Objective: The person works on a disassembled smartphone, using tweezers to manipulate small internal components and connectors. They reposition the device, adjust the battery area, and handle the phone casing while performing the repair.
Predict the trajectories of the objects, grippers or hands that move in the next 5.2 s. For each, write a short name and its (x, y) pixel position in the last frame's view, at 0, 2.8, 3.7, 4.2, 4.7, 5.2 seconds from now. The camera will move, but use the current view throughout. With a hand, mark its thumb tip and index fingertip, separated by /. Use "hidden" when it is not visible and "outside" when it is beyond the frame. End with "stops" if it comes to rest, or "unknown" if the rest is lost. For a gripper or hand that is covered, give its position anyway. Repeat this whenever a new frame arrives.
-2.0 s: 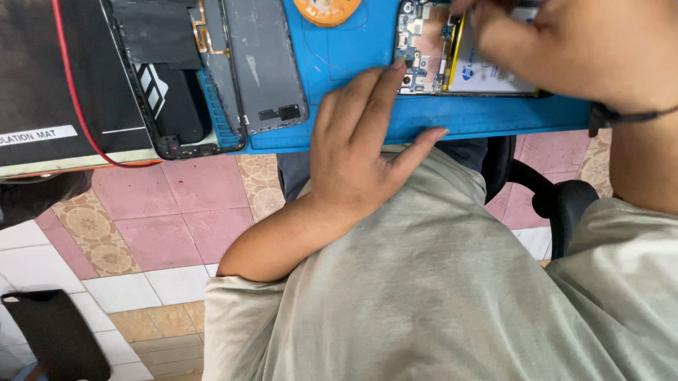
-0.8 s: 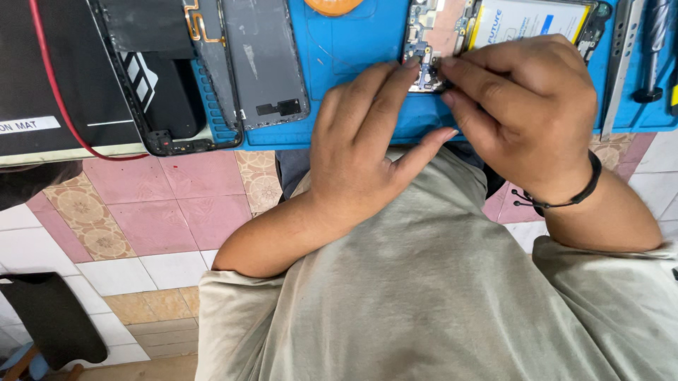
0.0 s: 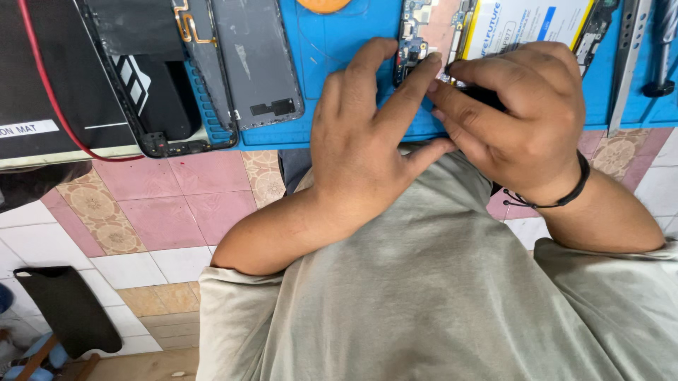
opened smartphone body with battery: (500, 37) (496, 67) (434, 65) (446, 48) (439, 50) (436, 59)
left hand: (446, 147)/(431, 61) (456, 142)/(385, 41) (455, 138)/(388, 41) (457, 135)/(401, 33) (457, 132)/(401, 38) (458, 132)/(401, 42)
right hand: (441, 104)/(438, 95) outside (459, 26)/(428, 13) (470, 28)/(448, 5) (474, 28)/(444, 2) (448, 47)/(430, 4)

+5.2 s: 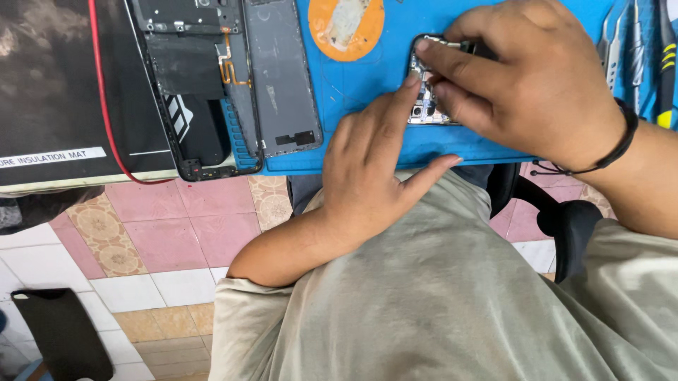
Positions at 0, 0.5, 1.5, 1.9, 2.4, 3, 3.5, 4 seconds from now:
opened smartphone body with battery: (436, 97) (480, 79) (477, 86) (469, 86) (473, 88) (492, 70) (494, 69) (502, 73)
left hand: (457, 158)/(407, 84) (455, 159)/(405, 81) (459, 158)/(408, 78) (460, 159)/(414, 81) (458, 158)/(413, 83) (457, 153)/(415, 80) (458, 154)/(418, 82) (455, 153)/(425, 81)
right hand: (446, 87)/(430, 54) (484, 111)/(480, 47) (481, 114)/(480, 65) (469, 113)/(479, 57) (480, 120)/(488, 76) (459, 147)/(469, 103) (456, 148)/(468, 105) (461, 143)/(476, 92)

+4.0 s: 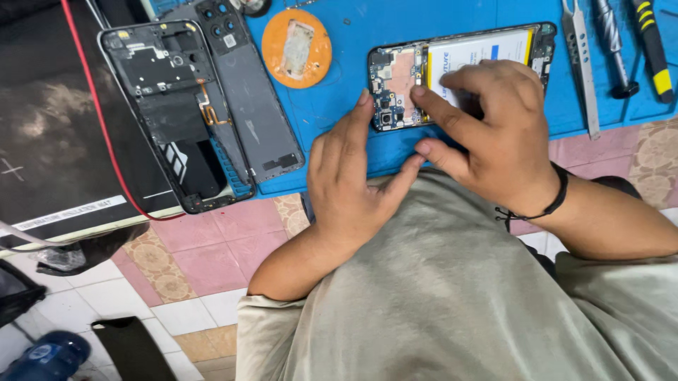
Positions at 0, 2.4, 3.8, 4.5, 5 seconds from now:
opened smartphone body with battery: (462, 72) (467, 73) (467, 73) (467, 73) (482, 61)
black phone midframe with purple edge: (175, 114) (186, 105) (181, 121) (243, 150) (255, 147)
left hand: (417, 158)/(364, 101) (416, 178)/(379, 139) (174, 224)/(175, 157) (301, 261)/(260, 131) (311, 255)/(288, 137)
right hand: (416, 150)/(419, 101) (211, 103)/(215, 83) (277, 222)/(261, 218) (456, 144)/(460, 66) unknown

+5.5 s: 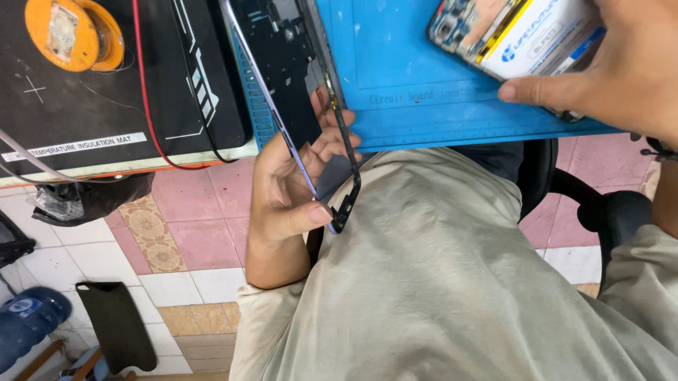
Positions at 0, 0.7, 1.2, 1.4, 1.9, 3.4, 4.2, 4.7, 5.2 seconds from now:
opened smartphone body with battery: (530, 40) (505, 47) (517, 39) stops
black phone midframe with purple edge: (295, 101) (355, 81) (437, 79) (456, 79) (458, 58) (463, 35) stops
left hand: (324, 213)/(324, 109) (372, 194)/(367, 93) (432, 195)/(430, 89) (443, 200)/(441, 94) (464, 154)/(422, 45) (467, 132)/(425, 26) (469, 133)/(426, 25) (465, 133)/(424, 20) (465, 136)/(420, 26)
right hand: (507, 91)/outside (511, 77)/(552, 6) (486, 68)/(501, 42) (466, 71)/(488, 35) (496, 28)/(504, 11) (501, 24)/(497, 11) (484, 26)/(489, 4) (481, 31)/(489, 8) (481, 33)/(486, 14)

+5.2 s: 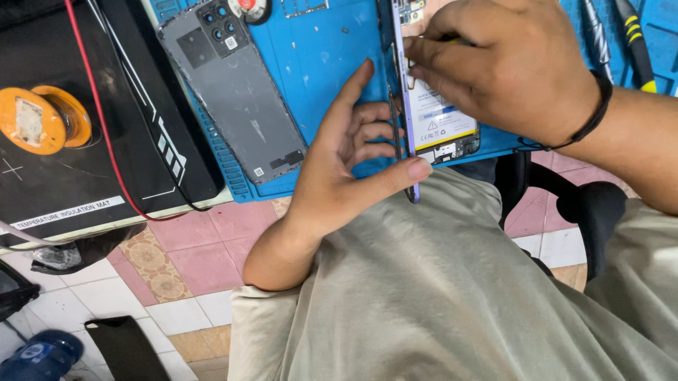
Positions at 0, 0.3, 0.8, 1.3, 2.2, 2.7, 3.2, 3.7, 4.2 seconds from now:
opened smartphone body with battery: (436, 106) (436, 106) (472, 79) (464, 83) (440, 89) (430, 98) (435, 99) (438, 82) (437, 82)
black phone midframe with purple edge: (400, 79) (398, 79) (383, 91) (384, 90) (404, 96) (411, 95) (407, 92) (377, 91) (377, 92)
left hand: (418, 175)/(364, 70) (418, 169)/(359, 61) (410, 172)/(360, 65) (412, 175)/(365, 73) (440, 184)/(377, 70) (442, 189)/(397, 83) (436, 188)/(388, 79) (414, 178)/(356, 74) (409, 176)/(352, 75)
right hand: (421, 73)/(420, 58) (444, 98)/(433, 47) (465, 120)/(522, 29) (461, 118)/(469, 92) (464, 120)/(448, 78) (433, 152)/(430, 92) (448, 140)/(439, 82) (487, 97)/(457, 63) (474, 92)/(485, 76)

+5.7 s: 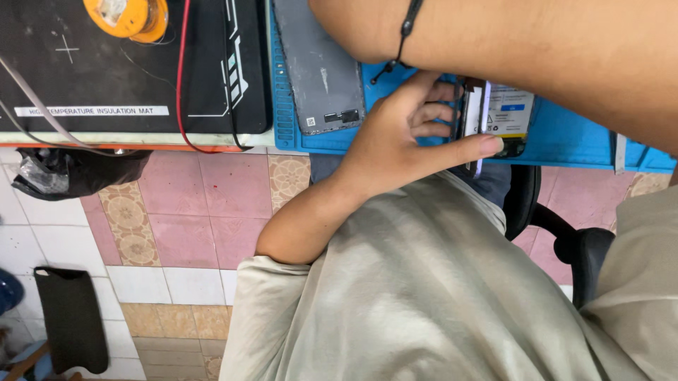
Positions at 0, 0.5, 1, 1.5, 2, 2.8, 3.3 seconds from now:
black phone midframe with purple edge: (475, 114) (471, 116) (476, 63) (461, 72) (466, 71) stops
small square camera module: hidden hidden hidden outside (588, 4) (481, 46) (482, 44)
left hand: (487, 154)/(470, 68) (483, 150)/(468, 84) (480, 155)/(457, 47) (470, 159)/(445, 53) (472, 165)/(448, 54) (475, 168)/(442, 50) (476, 167)/(444, 50)
right hand: (395, 30)/(391, 21) (368, 13)/(372, 6) unknown

